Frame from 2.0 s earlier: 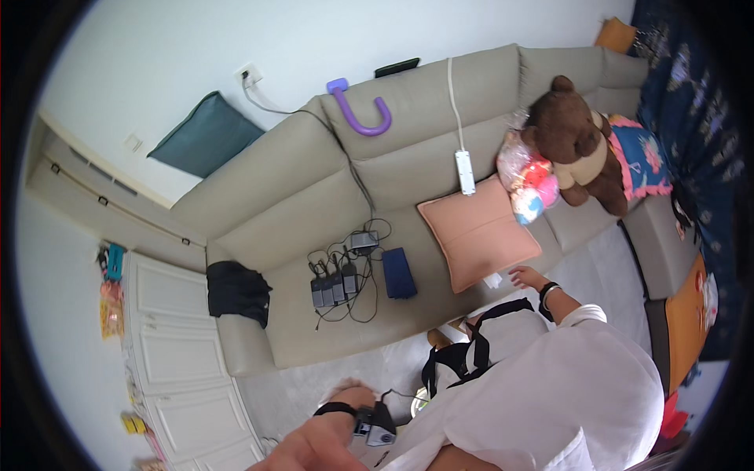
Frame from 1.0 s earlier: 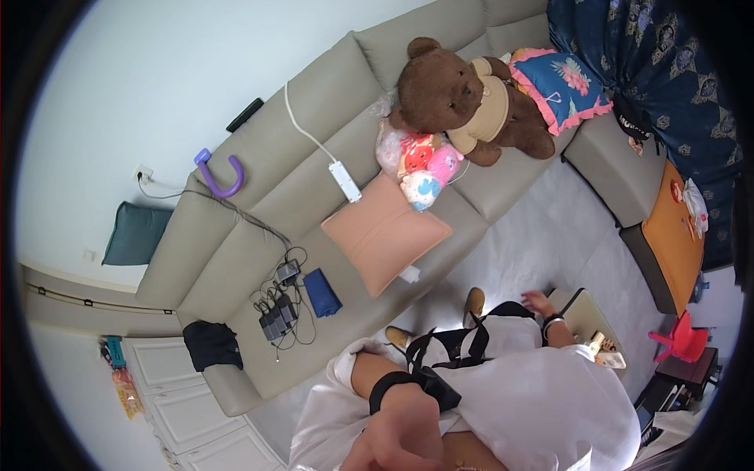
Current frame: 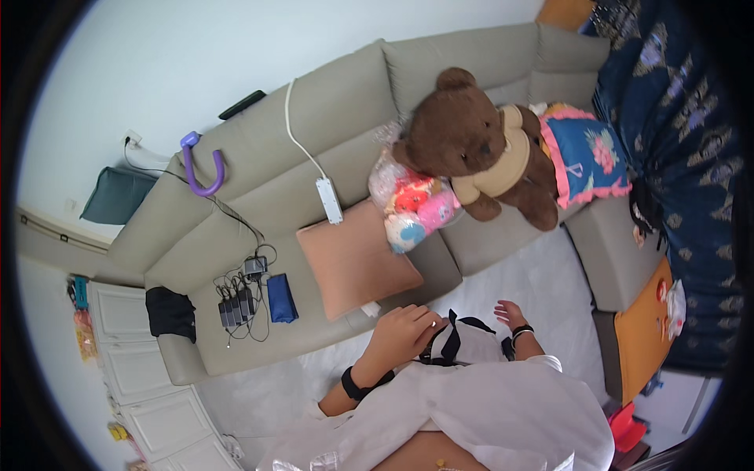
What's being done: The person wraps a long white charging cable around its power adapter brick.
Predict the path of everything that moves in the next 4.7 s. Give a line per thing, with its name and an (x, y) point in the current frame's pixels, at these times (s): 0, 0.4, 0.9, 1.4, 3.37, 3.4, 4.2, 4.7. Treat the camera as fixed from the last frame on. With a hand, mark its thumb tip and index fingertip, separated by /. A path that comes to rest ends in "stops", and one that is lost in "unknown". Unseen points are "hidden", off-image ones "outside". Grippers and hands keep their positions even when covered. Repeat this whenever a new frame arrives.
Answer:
white power strip: (330, 201) (330, 201) (330, 201) (331, 201) (333, 63) (330, 67) (318, 74) (318, 82)
left hand: (431, 327)/(433, 326) (366, 281)/(366, 279) (357, 266)/(355, 262) (342, 216)/(323, 216) (329, 71)/(330, 61) (325, 74)/(326, 62) (317, 78)/(308, 72) (306, 84)/(300, 90)
right hand: (501, 300)/(497, 300) (463, 196)/(458, 203) (345, 73)/(344, 61) (355, 78)/(348, 64) (352, 86)/(351, 76) (351, 86)/(349, 76) (351, 81)/(344, 69) unknown

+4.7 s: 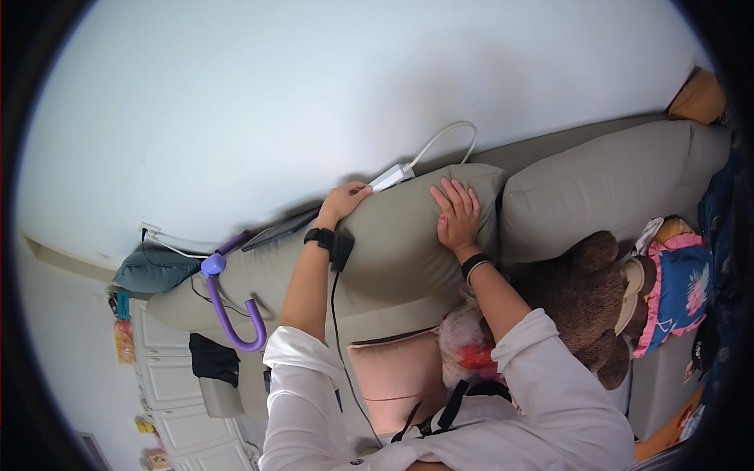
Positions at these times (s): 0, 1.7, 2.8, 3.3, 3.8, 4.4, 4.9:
clear bag of plush toys: (465, 350) (465, 350) (480, 385) outside (430, 415) (486, 398) (563, 337)
left hand: (371, 189)/(363, 188) (437, 357)/(430, 348) (446, 381)/(446, 373) outside outside/(307, 451) outside/(538, 459) outside

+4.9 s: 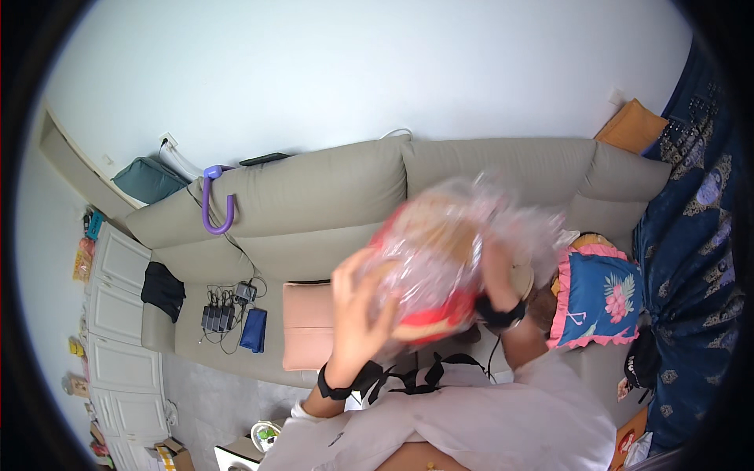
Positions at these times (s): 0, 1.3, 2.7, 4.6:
clear bag of plush toys: (442, 259) (440, 117) stops
large brown teddy bear: (538, 300) (538, 300) (438, 383) (549, 254)
peach square cushion: (307, 325) (307, 325) (307, 325) (338, 314)
left hand: (393, 295)/(388, 268) (394, 357)/(395, 352) (370, 356)/(377, 349) (309, 366)/(306, 379)
right hand: (480, 235)/(484, 232) (467, 197)/(475, 178) (527, 422)/(540, 405) (496, 367)/(498, 364)

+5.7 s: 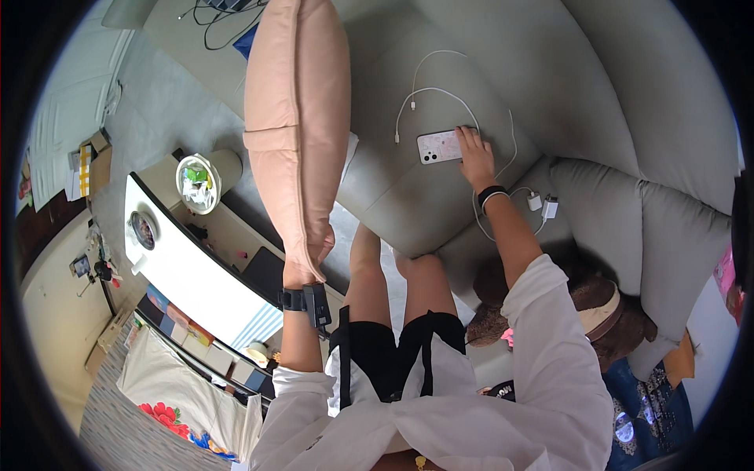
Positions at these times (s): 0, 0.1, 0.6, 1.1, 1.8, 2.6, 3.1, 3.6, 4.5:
peach square cushion: (297, 130) (310, 131) (346, 146) (436, 300) (319, 328) (83, 116) (68, 93) (58, 128) (44, 147)
pink patterned phone: (444, 146) (449, 146) (441, 169) hidden hidden hidden outside (127, 24) hidden
left hand: (307, 208)/(309, 210) (300, 216)/(311, 210) (317, 232)/(338, 227) (390, 325)/(397, 306) (268, 346)/(295, 312) (84, 159)/(110, 153) (69, 133)/(88, 127) (59, 147)/(71, 139) (49, 158)/(56, 150)
right hand: (466, 160)/(461, 130) (463, 155)/(459, 126) (443, 196)/(464, 173) (483, 263)/(482, 247) (432, 273)/(418, 249) (223, 55)/(235, 59) outside (153, 16)/(161, 18) unknown

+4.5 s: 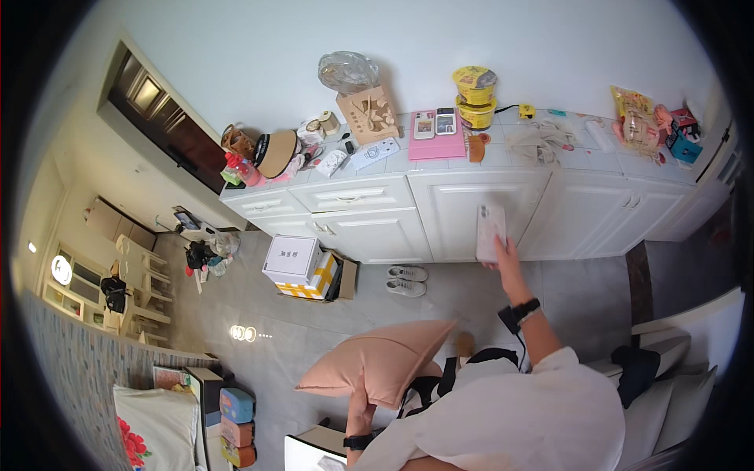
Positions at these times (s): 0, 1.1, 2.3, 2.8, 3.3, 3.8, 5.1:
peach square cushion: (377, 360) (350, 250) (371, 241) (372, 240) (376, 241) (373, 242) (363, 248)
pink patterned phone: (490, 233) (442, 147) stops
left hand: (361, 374)/(374, 371) (332, 252)/(343, 263) (356, 243)/(367, 255) (360, 243)/(372, 253) (361, 246)/(373, 255) (359, 249)/(371, 257) (352, 253)/(367, 260)
right hand: (498, 238)/(494, 238) (441, 161)/(443, 164) (431, 158)/(426, 166) (389, 159)/(388, 157) (391, 162)/(385, 155) (393, 165)/(382, 156) (359, 185)/(352, 181)

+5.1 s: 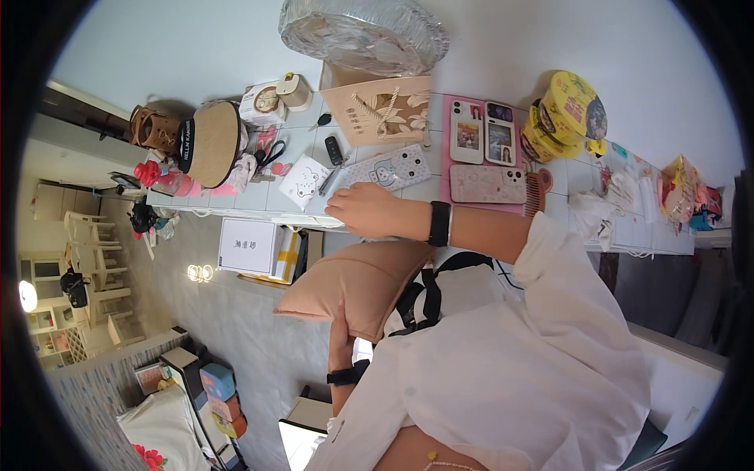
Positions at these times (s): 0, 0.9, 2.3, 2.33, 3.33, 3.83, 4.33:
small white cartoon packet: (304, 181) (302, 180) (301, 181) (301, 180) (299, 178) (298, 177) (297, 167)
right hand: (349, 221)/(337, 214) (329, 223)/(305, 202) (327, 224)/(309, 208) (327, 224)/(310, 208) (328, 217)/(315, 202) (316, 226)/(310, 221) (315, 221)/(307, 207)

